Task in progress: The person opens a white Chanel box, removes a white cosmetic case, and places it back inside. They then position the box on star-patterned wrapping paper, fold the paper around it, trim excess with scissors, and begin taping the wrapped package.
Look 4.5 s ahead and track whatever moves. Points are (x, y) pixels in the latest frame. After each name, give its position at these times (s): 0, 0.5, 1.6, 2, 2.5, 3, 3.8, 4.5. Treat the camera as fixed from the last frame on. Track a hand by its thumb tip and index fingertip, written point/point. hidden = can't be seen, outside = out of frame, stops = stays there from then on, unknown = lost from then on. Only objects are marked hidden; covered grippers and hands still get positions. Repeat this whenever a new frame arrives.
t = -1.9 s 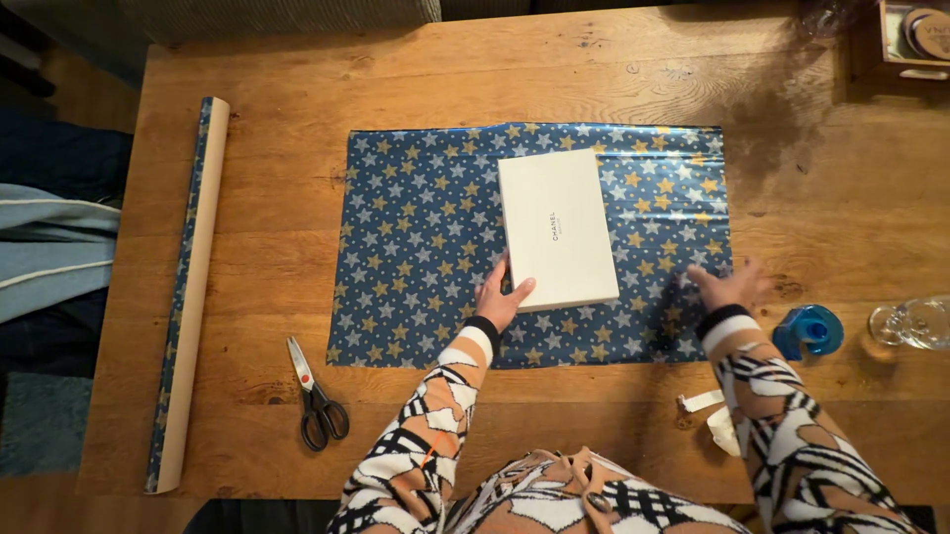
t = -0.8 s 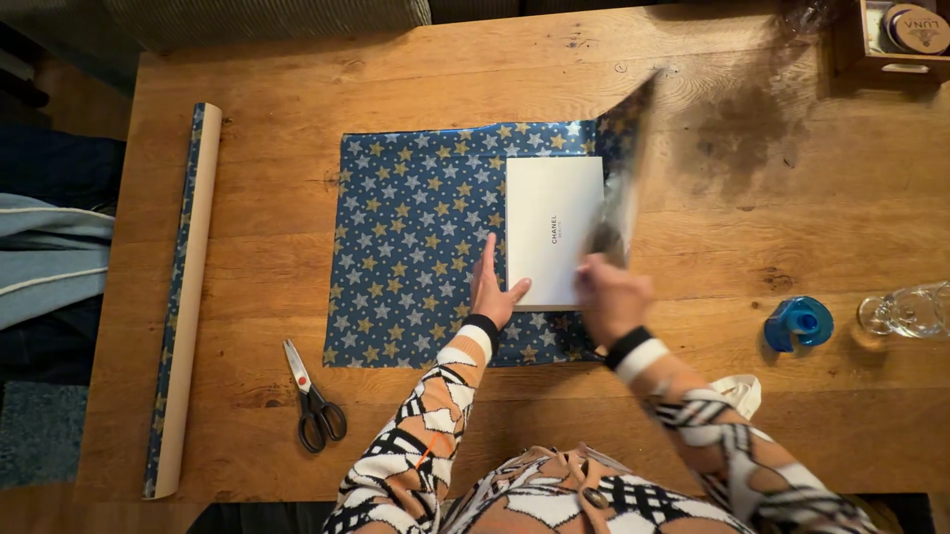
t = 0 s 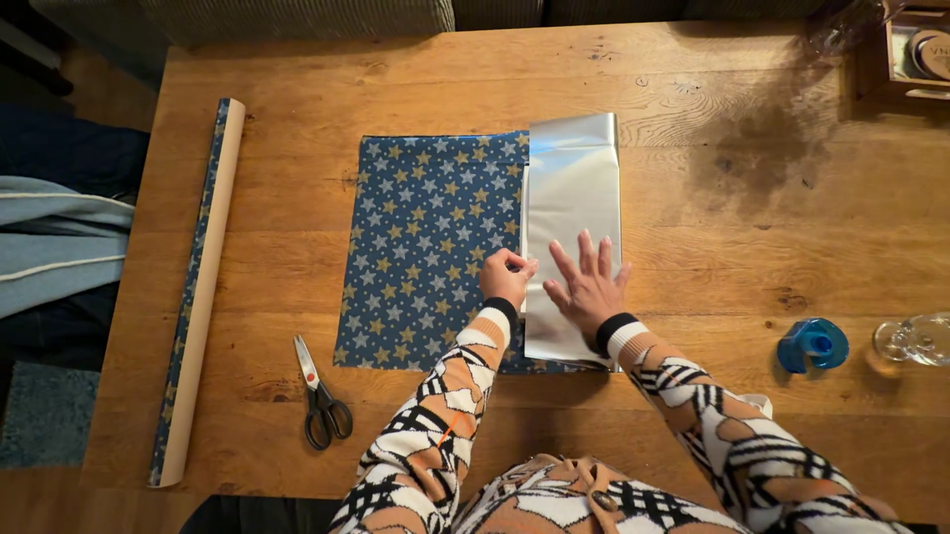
star-patterned wrapping paper sheet: (484, 251) (484, 249) (493, 254) (504, 254) (482, 247) (482, 251) (484, 252) (548, 214)
left hand: (537, 260)/(523, 267) (536, 263)/(518, 248) (414, 253)/(412, 212) (422, 250)/(399, 179) (391, 223)/(384, 192) (504, 210)/(497, 203) (362, 317)/(325, 317) (602, 303)/(591, 295)
right hand: (546, 284)/(554, 242) (565, 281)/(591, 230) (533, 296)/(544, 254) (535, 296)/(545, 254) (534, 297)/(544, 256) (534, 295)/(545, 254) (535, 297)/(545, 256) (537, 308)/(544, 272)

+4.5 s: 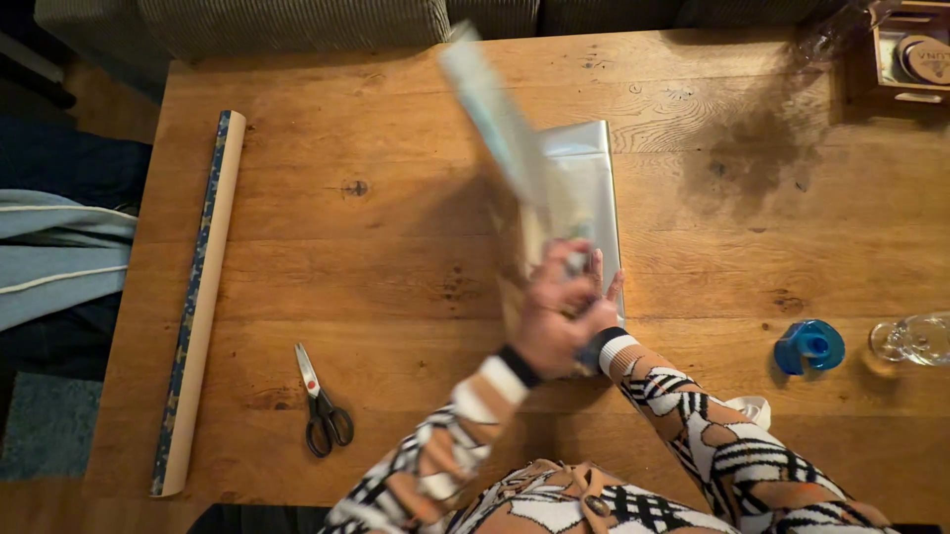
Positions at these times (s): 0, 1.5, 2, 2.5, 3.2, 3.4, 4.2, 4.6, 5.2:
white Chanel box: hidden (523, 249) (613, 254) (625, 245) stops
star-patterned wrapping paper sheet: (549, 223) (482, 256) (573, 260) (576, 260) (598, 260) (603, 258) stops
left hand: (606, 311)/(595, 303) (356, 339)/(349, 354) (444, 351)/(434, 363) (450, 365)/(439, 362) (545, 352)/(530, 346) (528, 283)/(520, 254) (525, 276)/(511, 232) (526, 286)/(507, 232) (524, 288)/(504, 231)
right hand: (541, 314)/(547, 278) (518, 305)/(551, 253) (618, 309)/(645, 258) (575, 332)/(602, 280) (526, 366)/(529, 359) (542, 361)/(538, 360) (546, 358)/(550, 365) (558, 375)/(574, 382) (519, 389)/(509, 352)

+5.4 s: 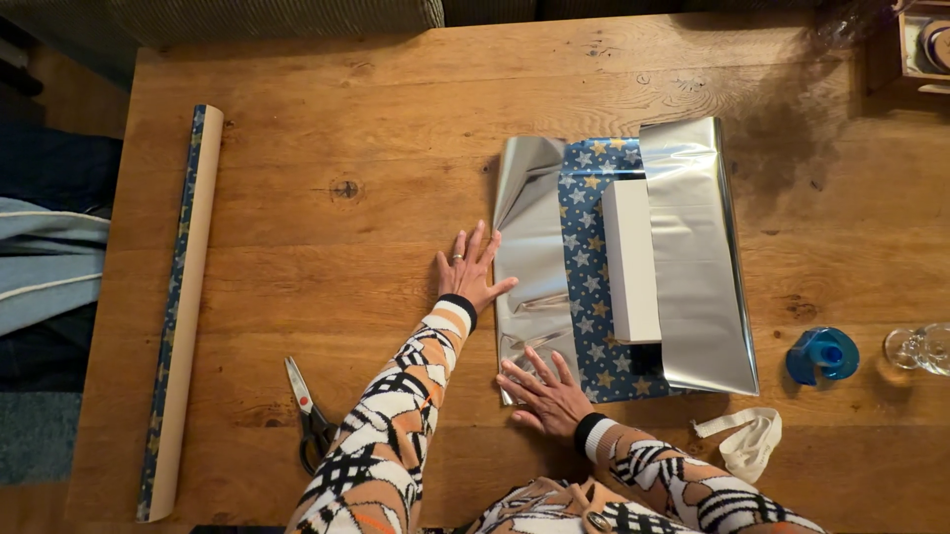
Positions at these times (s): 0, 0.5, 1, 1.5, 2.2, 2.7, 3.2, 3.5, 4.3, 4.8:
star-patterned wrapping paper sheet: (609, 267) (608, 265) (609, 267) (605, 265) (605, 265) (605, 265) (605, 265) (607, 254) (590, 291) (590, 291)
black-handled scissors: (309, 415) (309, 415) (309, 415) (309, 415) (309, 415) (309, 415) (309, 415) (309, 415) (309, 415) (380, 434)
left hand: (517, 283)/(498, 232) (514, 272)/(497, 221) (515, 277)/(495, 223) (505, 345)/(510, 304) (505, 250)/(498, 214) (511, 196)/(493, 159) (548, 216)/(511, 161) (576, 326)/(544, 305) (356, 355)/(316, 355) (371, 397)/(377, 407)
right hand: (512, 415)/(500, 376) (517, 406)/(509, 368) (507, 398)/(495, 362) (503, 418)/(496, 365) (502, 420)/(495, 363) (501, 424)/(494, 365) (502, 428)/(499, 366) (528, 450)/(513, 418) (528, 430)/(526, 387) (509, 473)/(498, 459)

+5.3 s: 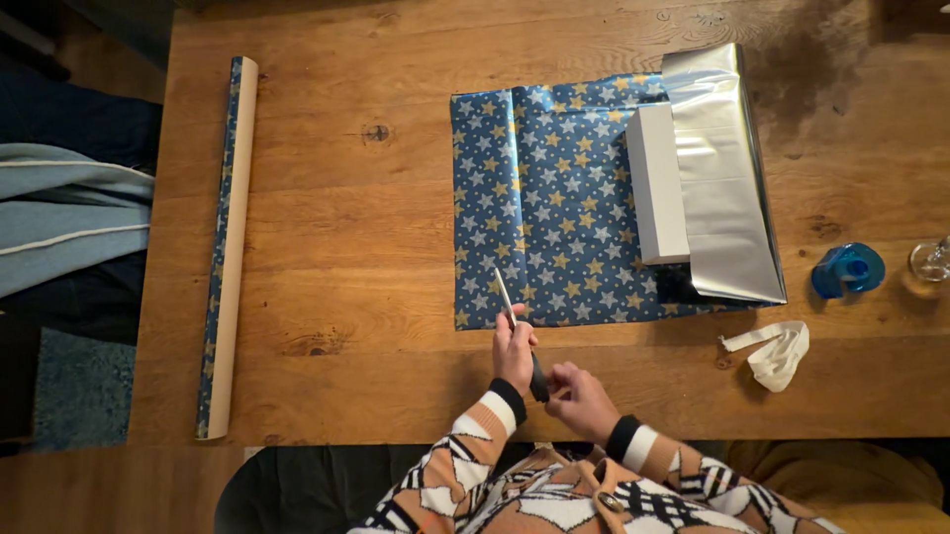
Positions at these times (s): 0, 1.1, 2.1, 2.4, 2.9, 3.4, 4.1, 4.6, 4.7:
black-handled scissors: (521, 341) (564, 398) (547, 368) (546, 368) (545, 365) (543, 357) (541, 339) (540, 329) (539, 327)
left hand: (525, 323)/(525, 309) (489, 309)/(448, 290) (526, 312)/(522, 317) (526, 313)/(519, 318) (526, 315)/(520, 320) (526, 314)/(522, 316) (527, 320)/(526, 324) (520, 316)/(525, 326) (520, 317)/(525, 327)
right hand: (547, 405)/(541, 384) (554, 393)/(553, 412) (535, 369)/(539, 381) (531, 368)/(536, 381) (529, 368)/(534, 382) (527, 360)/(531, 374) (528, 344)/(527, 355) (528, 335)/(527, 346) (527, 332)/(526, 344)

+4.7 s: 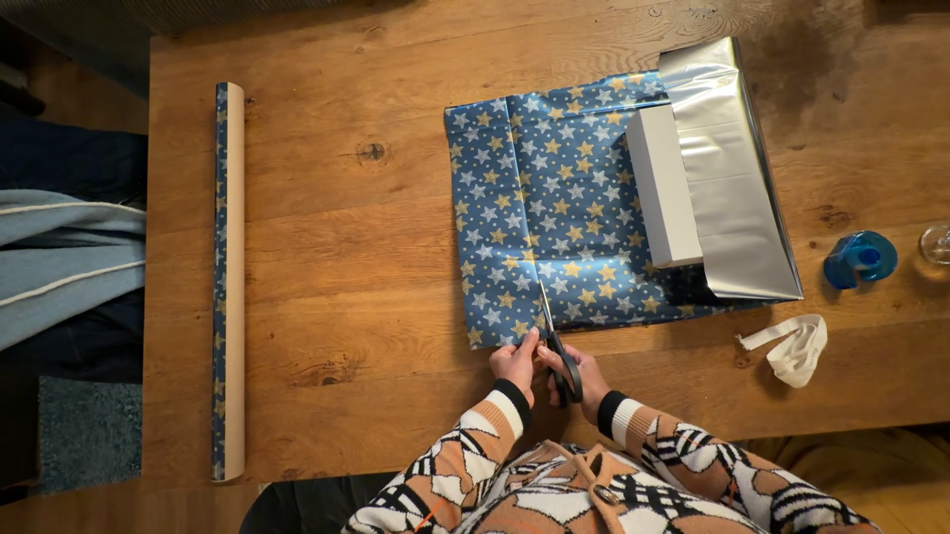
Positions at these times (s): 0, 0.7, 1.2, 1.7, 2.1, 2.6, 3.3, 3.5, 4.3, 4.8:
black-handled scissors: (555, 343) (551, 329) (548, 316) (546, 304) (543, 301) (543, 293) (539, 278) (539, 270) (537, 257) (536, 246)
right hand: (544, 349)/(542, 360) (537, 336)/(540, 348) (532, 324)/(536, 338) (529, 311)/(536, 325) (526, 308)/(531, 319) (525, 299)/(531, 309) (520, 286)/(525, 294) (520, 281)/(523, 287) (517, 264)/(523, 274) (517, 255)/(525, 265)

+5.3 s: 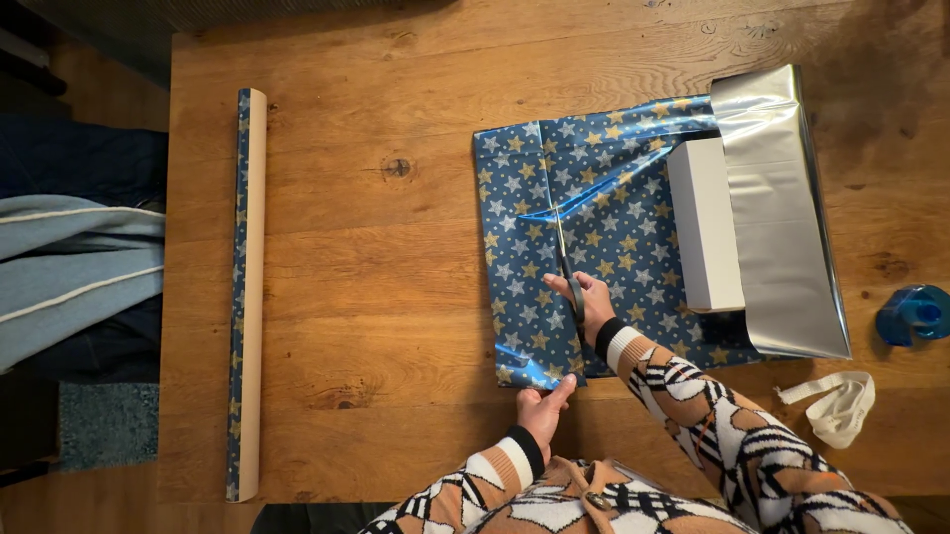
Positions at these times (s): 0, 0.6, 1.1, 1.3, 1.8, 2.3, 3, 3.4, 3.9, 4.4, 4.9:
black-handled scissors: (568, 270) (568, 258) (566, 245) (562, 243) (562, 230) (559, 216) (556, 197) (553, 189) (555, 184) (554, 179) (552, 170)
right hand: (547, 279)/(558, 288) (546, 266)/(557, 275) (545, 251)/(551, 256) (542, 250)/(550, 256) (540, 239)/(548, 245) (539, 226)/(546, 232) (535, 207)/(541, 213) (534, 199)/(543, 205) (533, 193)/(545, 200) (533, 185)/(543, 191) (532, 177)/(546, 185)

